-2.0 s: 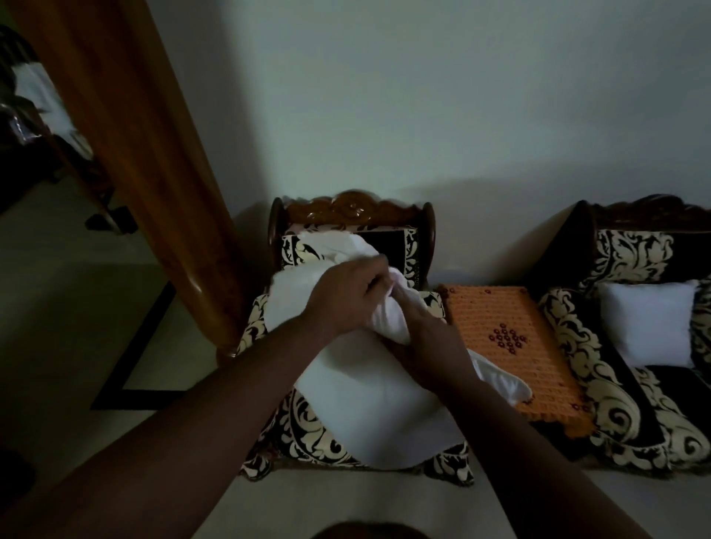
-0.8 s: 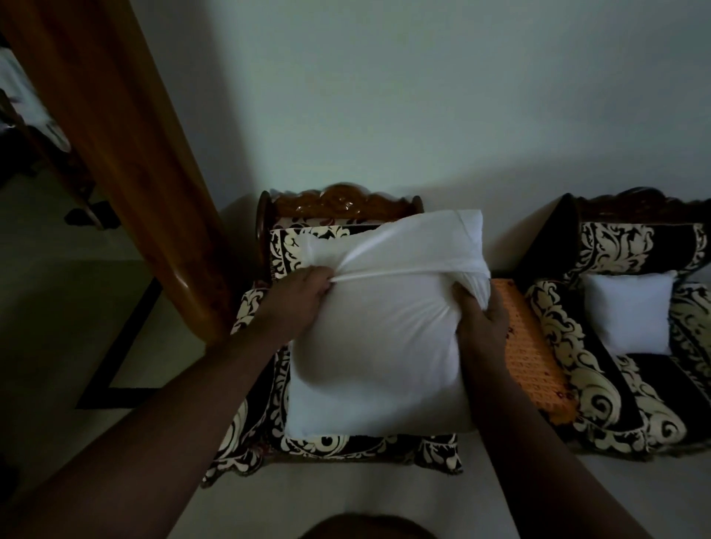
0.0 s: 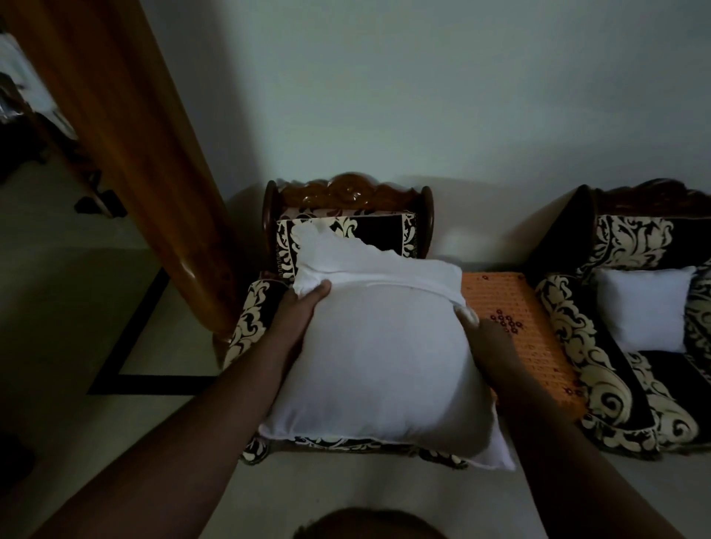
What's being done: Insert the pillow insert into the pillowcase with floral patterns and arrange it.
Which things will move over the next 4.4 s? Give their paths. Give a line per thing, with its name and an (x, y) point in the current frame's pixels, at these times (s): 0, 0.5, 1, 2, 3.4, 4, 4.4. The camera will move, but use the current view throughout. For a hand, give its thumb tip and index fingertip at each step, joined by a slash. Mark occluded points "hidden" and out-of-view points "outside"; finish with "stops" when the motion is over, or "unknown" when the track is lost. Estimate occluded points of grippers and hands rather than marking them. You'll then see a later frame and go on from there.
white pillow insert: (383, 358) (397, 304) (380, 372) (395, 335) (457, 287) (474, 289) (461, 280)
white floral pillowcase: (372, 264) (296, 257) (341, 265) (346, 250) (387, 263) (395, 271) (406, 332)
left hand: (328, 279)/(312, 277) (336, 252)/(336, 263) (348, 280)/(359, 286) (350, 303)/(336, 301) (377, 339)/(359, 351) (375, 342)/(362, 350) (438, 415)/(419, 417)
right hand: (460, 304)/(458, 317) (386, 349)/(413, 279) (382, 329)/(373, 302) (407, 277)/(423, 254) (438, 301)/(462, 288) (462, 292)/(492, 289) (462, 297)/(482, 282)

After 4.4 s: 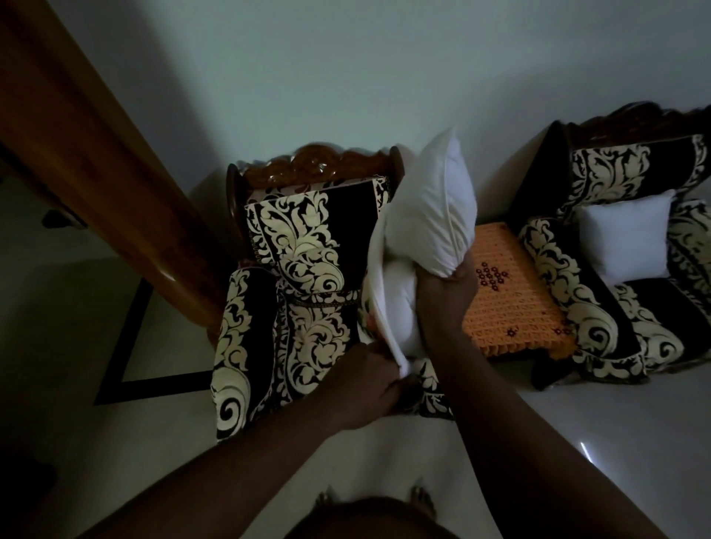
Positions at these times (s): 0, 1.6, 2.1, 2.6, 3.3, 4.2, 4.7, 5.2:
white pillow insert: (422, 239) hidden (393, 316) (440, 253) (391, 307) (404, 272) (408, 261) (399, 220)
white floral pillowcase: (374, 300) (319, 270) (344, 247) (332, 281) (430, 299) (438, 275) (442, 260) (436, 235)
left hand: (414, 377)/(397, 381) (380, 261)/(386, 262) (375, 313)/(348, 298) (445, 368)/(419, 387) (398, 282)/(369, 282) (377, 230)/(383, 246) (412, 251)/(377, 259) (398, 221)/(381, 227)

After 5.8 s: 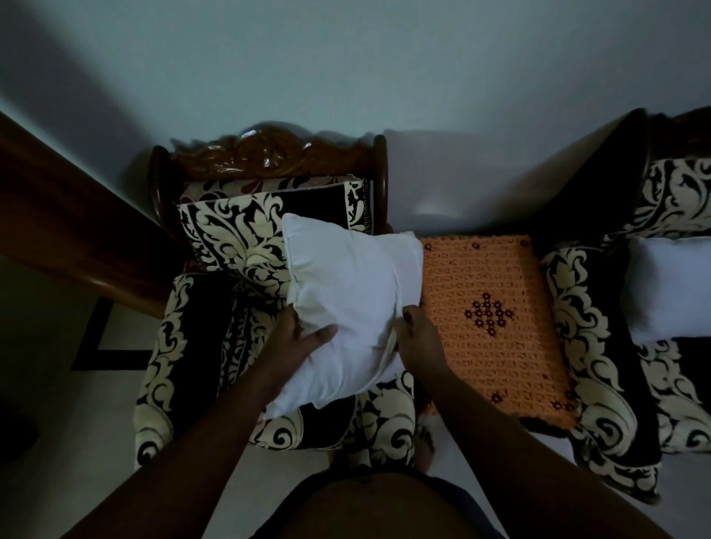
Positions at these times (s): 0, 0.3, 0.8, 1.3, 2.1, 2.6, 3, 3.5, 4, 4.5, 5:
white pillow insert: (342, 309) (340, 347) (358, 355) (368, 371) (378, 357) (367, 402) (363, 361) (360, 377) (307, 302) (338, 319) (346, 373)
white floral pillowcase: (407, 283) (399, 375) (397, 373) (400, 374) (404, 378) (401, 358) (404, 307) (449, 353) (353, 319) (388, 310) (387, 340)
left hand: (339, 327)/(317, 303) (353, 310)/(326, 294) (364, 370)/(344, 300) (375, 357)/(362, 297) (392, 368)/(370, 301) (373, 334)/(373, 319) (372, 316)/(349, 268) (366, 349)/(340, 346) (304, 293)/(292, 297) (355, 310)/(334, 299) (365, 337)/(323, 319)
right hand: (400, 318)/(398, 323) (374, 337)/(388, 336) (413, 325)/(413, 325) (411, 341)/(414, 331) (420, 334)/(423, 330) (386, 301)/(393, 316) (398, 325)/(406, 325) (400, 310)/(393, 331) (359, 358)/(365, 375) (382, 345)/(390, 357) (376, 353)/(381, 353)

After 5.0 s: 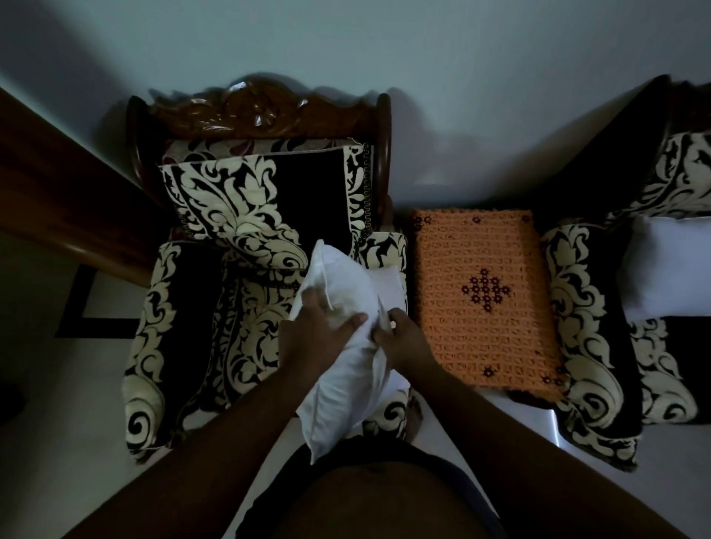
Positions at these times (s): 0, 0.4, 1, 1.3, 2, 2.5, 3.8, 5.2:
white pillow insert: (344, 350) (356, 365) (370, 381) (372, 353) (370, 310) (381, 306) (404, 287) (383, 300)
white floral pillowcase: (387, 317) (396, 335) (339, 311) (335, 311) (402, 313) (409, 335) (373, 303) (370, 315)
left hand: (366, 313)/(320, 293) (382, 322)/(352, 264) (391, 322)/(377, 288) (404, 299)/(371, 247) (390, 336)/(357, 284) (416, 343)/(389, 303) (427, 351)/(411, 294) (422, 331)/(415, 290)
right hand: (375, 329)/(381, 330) (395, 285)/(397, 296) (398, 273)/(404, 280) (407, 303)/(417, 308) (400, 325)/(409, 345) (425, 384)/(428, 410) (412, 371)/(405, 386) (442, 319)/(453, 342)

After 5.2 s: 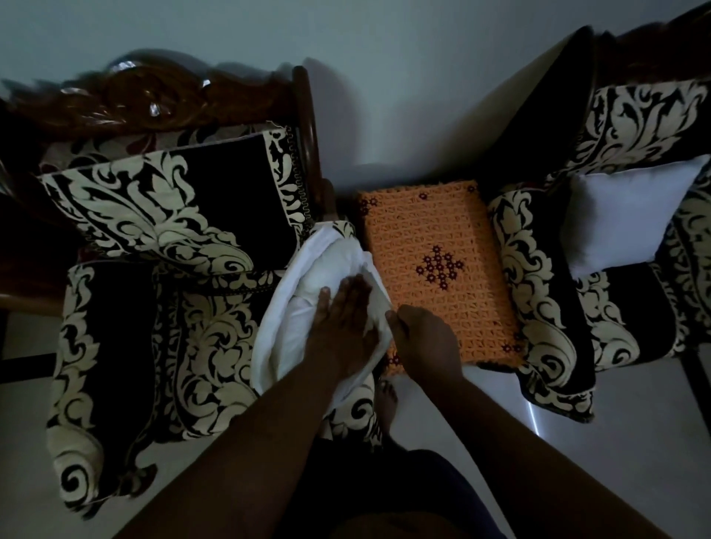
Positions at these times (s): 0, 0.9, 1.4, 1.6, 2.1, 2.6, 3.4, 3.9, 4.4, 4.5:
white pillow insert: (328, 300) (343, 330) (335, 356) (342, 338) (309, 330) (312, 324) (349, 303) (359, 303) (380, 271) (376, 270)
white floral pillowcase: (311, 322) (315, 315) (309, 317) (315, 312) (279, 321) (276, 309) (306, 308) (324, 339) (349, 361) (351, 354)
left hand: (373, 327)/(361, 285) (365, 278)/(357, 230) (357, 312)/(353, 271) (378, 278)/(380, 239) (279, 300)/(274, 248) (243, 325)/(256, 314) (314, 417)/(310, 411) (312, 362)/(312, 331) (348, 343)/(347, 311) (342, 330)/(339, 295)
right hand: (390, 314)/(403, 338) (382, 258)/(389, 270) (386, 265)/(386, 281) (388, 255)/(390, 268) (316, 300)/(344, 254) (322, 317)/(331, 266) (317, 387)/(326, 343) (344, 394)/(337, 356) (356, 296)/(386, 247) (354, 300)/(383, 249)

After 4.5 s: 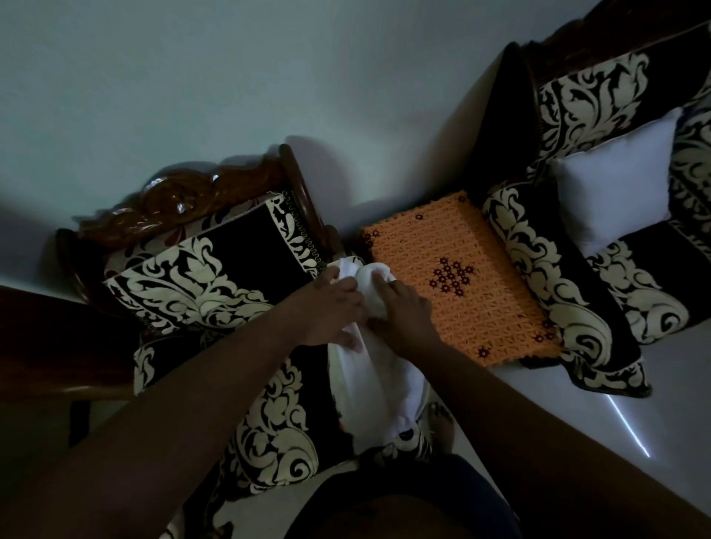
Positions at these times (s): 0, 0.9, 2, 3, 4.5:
white pillow insert: (378, 289) hidden (381, 320) hidden hidden
white floral pillowcase: (372, 367) (372, 365) (399, 366) (265, 477) (278, 405)
left hand: (359, 347)/(351, 318) (375, 298)/(378, 278) (370, 347)/(356, 332) (236, 412)/(236, 425) (279, 392)/(262, 371)
right hand: (365, 320)/(379, 270) (367, 319)/(371, 311) (418, 321)/(430, 318) (283, 391)/(295, 391) (271, 388)/(279, 363)

